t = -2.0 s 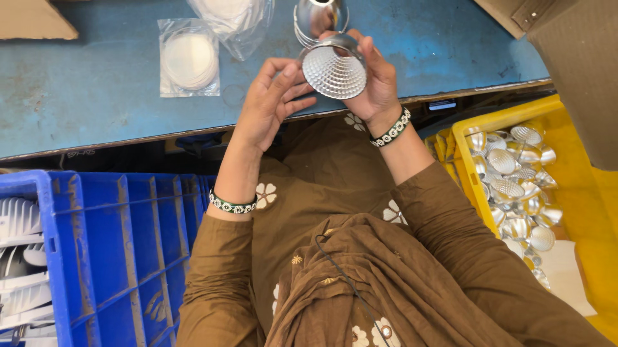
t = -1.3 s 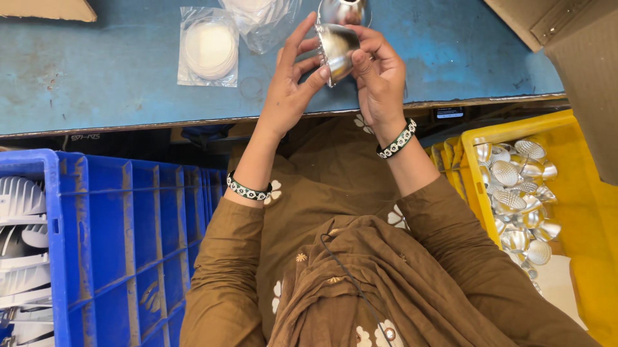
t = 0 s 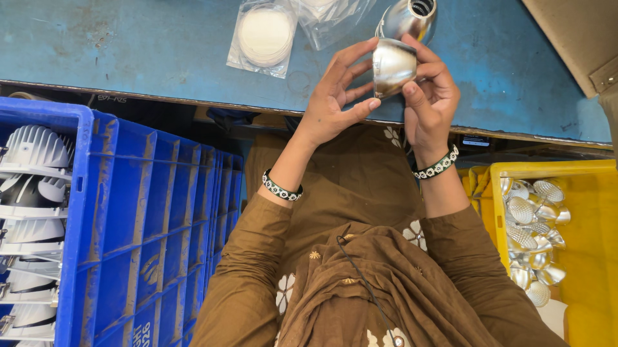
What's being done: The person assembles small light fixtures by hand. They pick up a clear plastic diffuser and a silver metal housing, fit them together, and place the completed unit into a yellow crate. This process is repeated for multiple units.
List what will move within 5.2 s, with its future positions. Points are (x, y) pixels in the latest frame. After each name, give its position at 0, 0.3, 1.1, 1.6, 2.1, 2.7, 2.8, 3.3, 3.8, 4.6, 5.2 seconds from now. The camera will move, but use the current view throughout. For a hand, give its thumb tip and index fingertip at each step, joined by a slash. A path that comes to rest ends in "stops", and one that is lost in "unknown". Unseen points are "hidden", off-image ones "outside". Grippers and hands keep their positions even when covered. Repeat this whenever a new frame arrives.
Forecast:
silver faceted cone housing: (394, 67) (398, 70) (394, 81) (404, 79) (395, 87) (390, 80) (372, 72) (375, 87) (376, 90) hidden hidden
clear plastic diffuser disc: (376, 69) (380, 72) (381, 84) (403, 80) (395, 95) (390, 85) (374, 79) (374, 92) (376, 92) hidden hidden
left hand: (377, 105)/(370, 45) (380, 110)/(375, 52) (386, 117)/(390, 61) (396, 101)/(385, 43) (391, 103)/(396, 59) (384, 87)/(379, 53) (378, 78)/(371, 47) (383, 84)/(384, 60) (383, 84)/(383, 60) (391, 78)/(392, 63) (276, 45)/(264, 19)
right hand: (408, 85)/(410, 78) (407, 84)/(410, 83) (402, 96)/(424, 56) (412, 85)/(417, 40) (396, 89)/(395, 74) (415, 77)/(414, 63) (403, 78)/(405, 65) (387, 88)/(394, 68) (386, 87)/(394, 64) (507, 221)/(523, 218) (528, 156)/(526, 157)

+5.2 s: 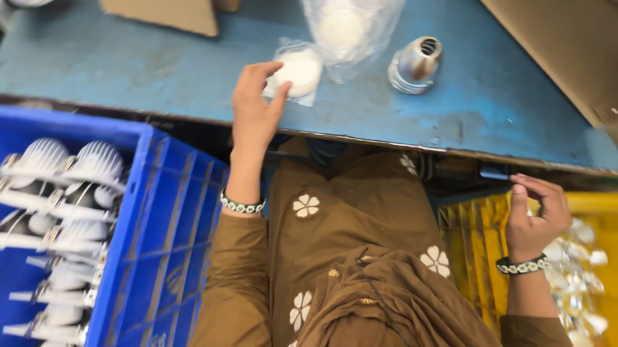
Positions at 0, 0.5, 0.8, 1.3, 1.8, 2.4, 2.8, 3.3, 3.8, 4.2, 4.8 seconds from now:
silver faceted cone housing: (418, 61) (405, 69) (406, 61) (411, 101) (413, 125) (423, 110) (412, 115) (419, 112) (405, 102) (396, 111) (396, 114)
clear plastic diffuser disc: hidden (288, 75) (284, 77) (361, 99) (360, 103) (366, 116) (369, 119) (370, 120) (367, 109) (369, 113) (373, 114)
left hand: (290, 86)/(281, 66) (300, 95)/(288, 60) (298, 97)/(280, 55) (367, 123)/(359, 72) (357, 107)/(348, 91) (363, 111)/(383, 106) (359, 108)/(378, 104) (368, 122)/(379, 92) (374, 138)/(365, 87) (377, 145)/(365, 90) (379, 147)/(370, 96)
right hand: (521, 185)/(519, 186) (402, 79)/(419, 58) (414, 68)/(430, 58) (440, 103)/(425, 103) (450, 116)/(427, 122) (461, 97)/(436, 116) (455, 101)/(429, 110) (462, 100)/(436, 106) (417, 116)/(416, 106) (400, 122)/(403, 110) (399, 124)/(401, 113)

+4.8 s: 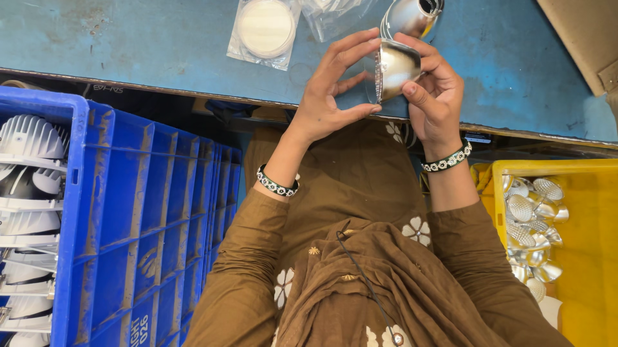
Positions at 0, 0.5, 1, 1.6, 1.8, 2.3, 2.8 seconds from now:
silver faceted cone housing: (397, 70) (395, 73) (380, 79) (397, 79) (402, 88) (407, 84) (382, 83)
clear plastic diffuser disc: (377, 72) (376, 75) (376, 83) (396, 86) (402, 98) (407, 91) (383, 92)
left hand: (381, 114)/(375, 49) (382, 115)/(376, 50) (381, 112)/(383, 60) (381, 91)/(384, 53) (386, 100)/(394, 70) (394, 107)/(390, 62) (381, 89)/(385, 62)
right hand: (406, 86)/(408, 72) (404, 86)/(407, 71) (382, 102)/(399, 52) (403, 89)/(421, 56) (399, 94)/(406, 73) (423, 83)/(419, 64) (390, 87)/(400, 57)

